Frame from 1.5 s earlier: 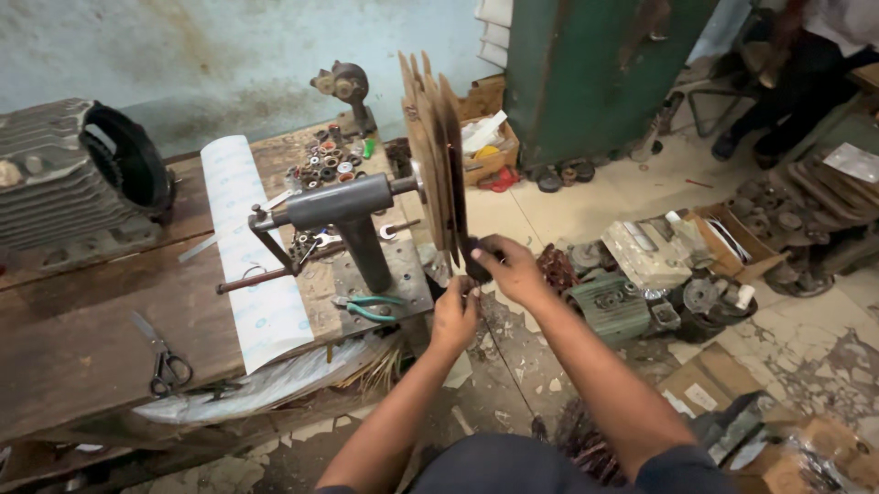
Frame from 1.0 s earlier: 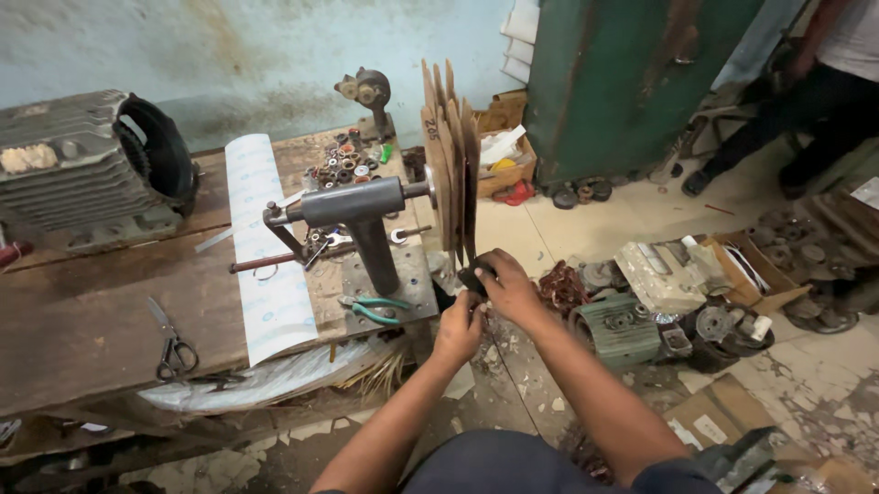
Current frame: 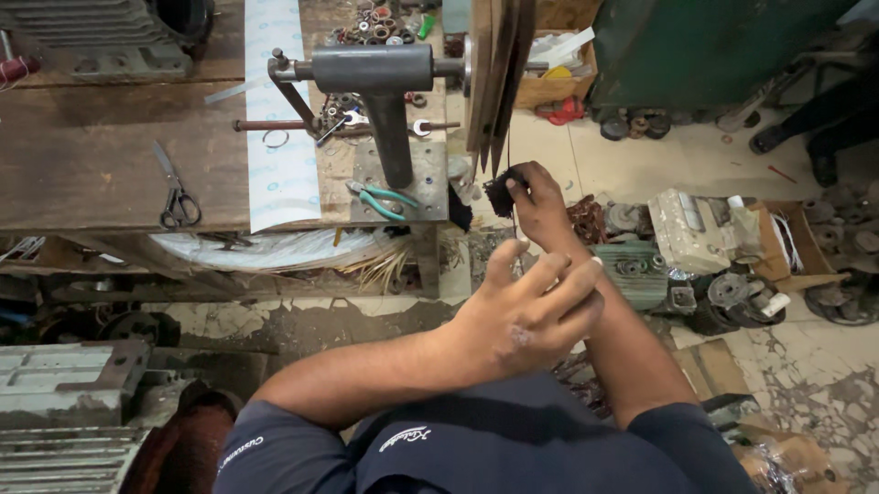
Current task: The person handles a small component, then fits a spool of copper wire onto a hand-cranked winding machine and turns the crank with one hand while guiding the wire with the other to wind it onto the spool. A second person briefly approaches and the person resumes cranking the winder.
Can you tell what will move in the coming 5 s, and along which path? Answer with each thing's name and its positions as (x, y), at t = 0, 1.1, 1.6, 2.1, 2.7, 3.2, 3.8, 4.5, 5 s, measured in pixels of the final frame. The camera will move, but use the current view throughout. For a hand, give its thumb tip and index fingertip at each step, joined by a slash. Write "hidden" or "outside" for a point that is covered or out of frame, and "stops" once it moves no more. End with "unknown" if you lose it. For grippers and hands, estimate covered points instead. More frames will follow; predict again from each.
black cloth pad: (501, 193) (506, 199) (503, 202) (504, 201) (505, 207) (491, 203) (496, 219) (525, 228) (526, 222)
copper wire strand: (514, 226) (518, 247) (513, 247) (512, 253) (510, 267) (498, 261) (508, 167) (472, 231) (465, 232)
left hand: (574, 318)/(590, 296) (388, 335)/(404, 380) (427, 234)/(411, 198) unknown
right hand: (511, 182)/(513, 177) (515, 189)/(517, 180) (514, 189)/(517, 181) (516, 192)/(520, 183) (516, 206)/(521, 198) (502, 200)/(510, 189) (494, 241)/(503, 236) (543, 236)/(552, 232) (551, 234)/(546, 214)

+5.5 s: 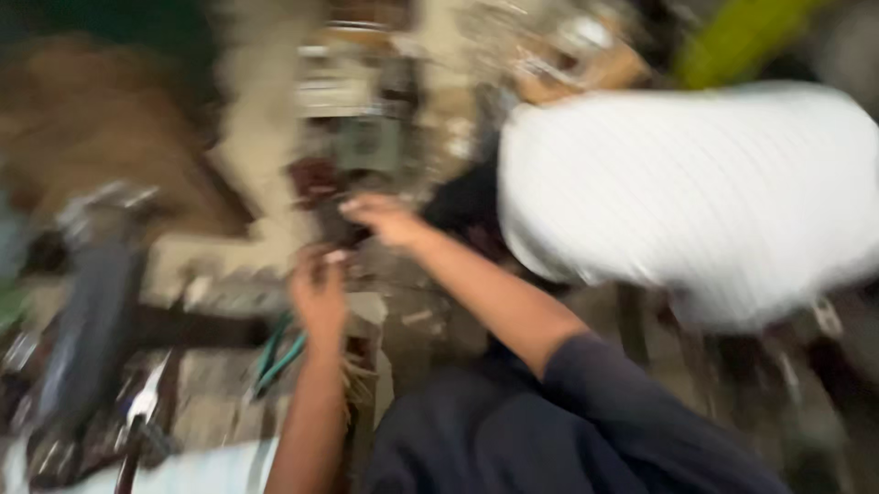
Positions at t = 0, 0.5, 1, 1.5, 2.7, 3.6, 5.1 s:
black cloth pad: (339, 222) (348, 216) (343, 214) (344, 225) (351, 225) (346, 225) (313, 241)
copper wire strand: (332, 257) (328, 265) (331, 259) (333, 261) hidden (385, 273) (376, 256)
left hand: (335, 255)/(335, 254) (315, 258)/(309, 253) (317, 252)/(311, 245) (320, 256)/(313, 248) (330, 260)/(317, 254) (364, 261)/(357, 256) (399, 268)/(400, 267)
right hand: (341, 211)/(327, 203) (355, 193)/(347, 181) (345, 188)/(333, 174) (340, 200)/(327, 186) (354, 207)/(343, 195) (347, 188)/(322, 206) (309, 214)/(293, 212)

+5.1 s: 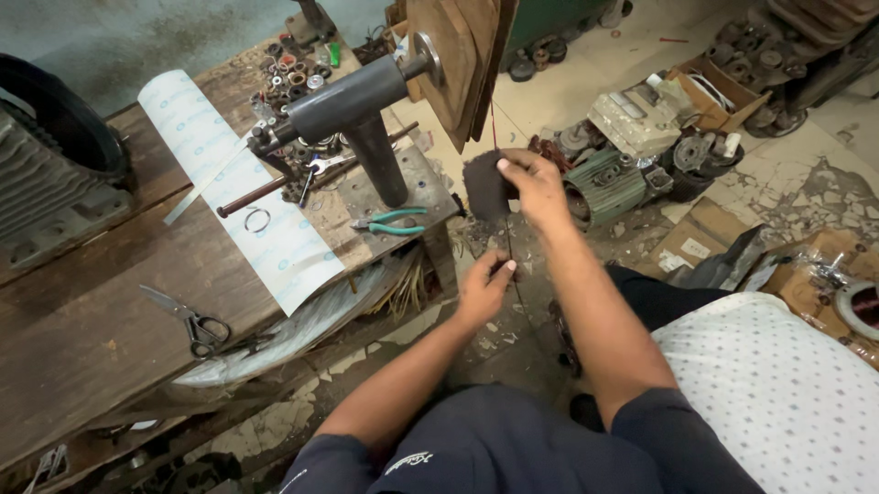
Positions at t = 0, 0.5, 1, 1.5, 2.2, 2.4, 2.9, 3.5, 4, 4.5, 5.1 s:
black cloth pad: (486, 185) (483, 186) (479, 153) (479, 157) (487, 157) (491, 156) (501, 158) (495, 155) (492, 153) stops
wooden coil former spool: (460, 55) (460, 55) (460, 55) (460, 55) (477, 31) (478, 31) (480, 41) (479, 39) (474, 40) (475, 40) (471, 31)
metal winder crank handle: (272, 181) (272, 181) (272, 181) (272, 181) (262, 187) (256, 187) stops
copper wire strand: (508, 240) (505, 240) (505, 226) (501, 224) (507, 225) (508, 219) (522, 114) (519, 111) (514, 107) stops
left hand: (511, 266)/(513, 266) (510, 266)/(509, 267) (511, 264)/(512, 266) (511, 269)/(511, 263) (277, 125)/(270, 117) (284, 129)/(280, 125) stops
right hand: (504, 168)/(498, 156) (502, 174)/(493, 171) (496, 136)/(488, 139) (491, 135)/(486, 141) (499, 137)/(496, 135) (506, 137)/(504, 136) (515, 140)/(513, 138) (507, 135)/(506, 134) (505, 134)/(502, 132) stops

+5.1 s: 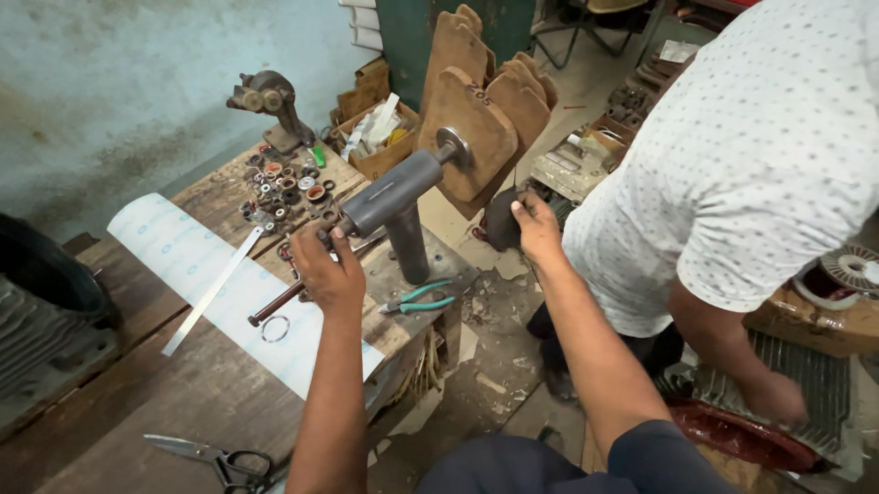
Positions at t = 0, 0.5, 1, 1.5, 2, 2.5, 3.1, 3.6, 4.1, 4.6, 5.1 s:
black cloth pad: (503, 220) (504, 218) (505, 224) (571, 208) (593, 202) (604, 241) (578, 256) (496, 244) (498, 244) (505, 239) (518, 248)
wooden coil former spool: (478, 121) (477, 119) (474, 117) (455, 117) (460, 125) (462, 131) (462, 130) (462, 131) (459, 136) (460, 119) (434, 130)
metal winder crank handle: (293, 290) (294, 290) (295, 289) (288, 292) (274, 273) (270, 268) (269, 269) (269, 270) (247, 284) (287, 303) (286, 303)
copper wire strand: (515, 178) (514, 177) (510, 178) (548, 151) (573, 140) (565, 184) (546, 207) (567, 286) (561, 288) (566, 291) (584, 291)
left hand: (337, 230)/(325, 222) (335, 229)/(326, 225) (330, 229)/(320, 229) (318, 234)/(312, 236) (319, 237)/(313, 235) (320, 237)/(312, 235) (318, 238)/(311, 235) (316, 239)/(310, 235) (319, 292)/(260, 255) (318, 294)/(305, 292) (321, 294)/(308, 309)
right hand: (512, 200)/(508, 201) (512, 201)/(509, 198) (515, 211)/(512, 209) (580, 185)/(564, 187) (597, 174)/(574, 176) (609, 219)/(596, 219) (582, 242)/(569, 233) (501, 230)/(494, 223) (506, 231)/(500, 224) (513, 225)/(508, 217) (522, 231)/(516, 231)

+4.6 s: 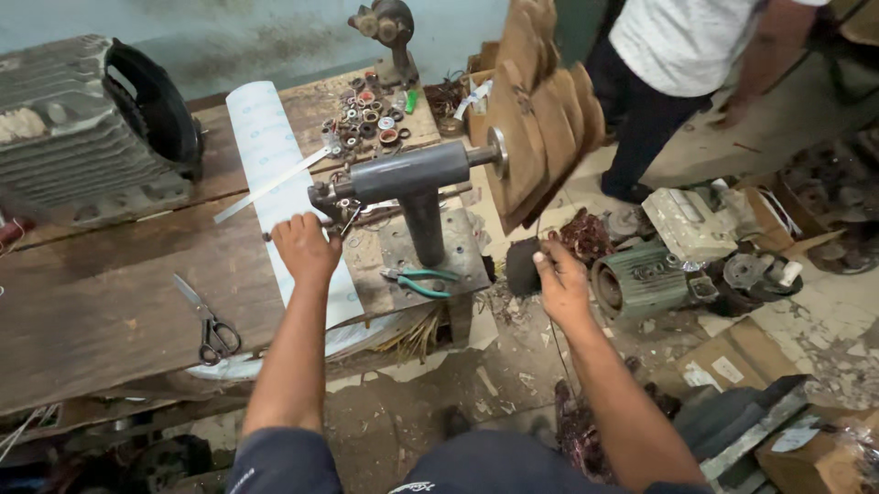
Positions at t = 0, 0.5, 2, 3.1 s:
black cloth pad: (523, 266) (529, 282) (534, 332) (531, 329)
wooden coil former spool: (540, 121) (507, 121) (509, 140) (507, 151)
metal winder crank handle: (309, 226) (314, 226) (287, 130) (323, 260)
copper wire strand: (556, 350) (573, 360) (534, 289) (531, 289)
left hand: (331, 232)/(318, 225) (334, 233)/(319, 240) (253, 101)/(247, 82) (334, 285)/(318, 285)
right hand: (538, 256)/(539, 246) (541, 268)/(537, 264) (543, 319)/(542, 312) (544, 313)/(543, 309)

